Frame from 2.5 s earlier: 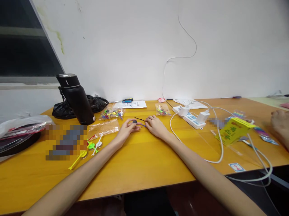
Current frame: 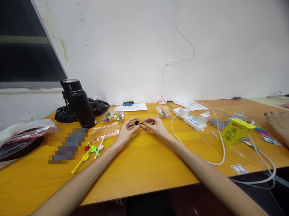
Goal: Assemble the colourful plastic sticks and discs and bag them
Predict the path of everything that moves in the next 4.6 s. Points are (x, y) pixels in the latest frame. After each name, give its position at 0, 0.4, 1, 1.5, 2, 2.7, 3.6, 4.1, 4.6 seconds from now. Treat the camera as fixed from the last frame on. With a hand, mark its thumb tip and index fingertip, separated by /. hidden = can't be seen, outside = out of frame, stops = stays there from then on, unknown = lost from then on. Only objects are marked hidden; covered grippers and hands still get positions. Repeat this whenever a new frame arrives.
black plastic disc: (137, 123) (136, 122) (136, 122) (136, 122) (136, 122) (137, 122) (136, 122) (138, 123) (142, 125)
black plastic stick: (137, 124) (137, 123) (137, 123) (136, 123) (137, 123) (137, 123) (136, 123) (139, 123) (141, 128)
left hand: (141, 125)/(139, 119) (140, 125)/(139, 118) (140, 124)/(140, 119) (139, 124)/(139, 119) (139, 124)/(139, 120) (139, 124)/(139, 120) (139, 124)/(140, 120) (141, 125)/(141, 121) (140, 124)/(144, 126)

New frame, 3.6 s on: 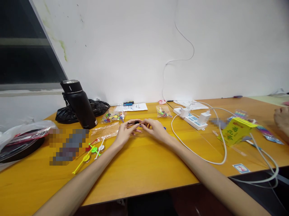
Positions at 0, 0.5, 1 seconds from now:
black plastic disc: (137, 122) (138, 123) (143, 125)
black plastic stick: (137, 123) (140, 123) (142, 128)
left hand: (140, 124)/(140, 120) (141, 125)/(141, 121) (140, 124)/(144, 126)
right hand: (142, 125)/(140, 126) (143, 121)/(143, 122) (145, 118)/(146, 121)

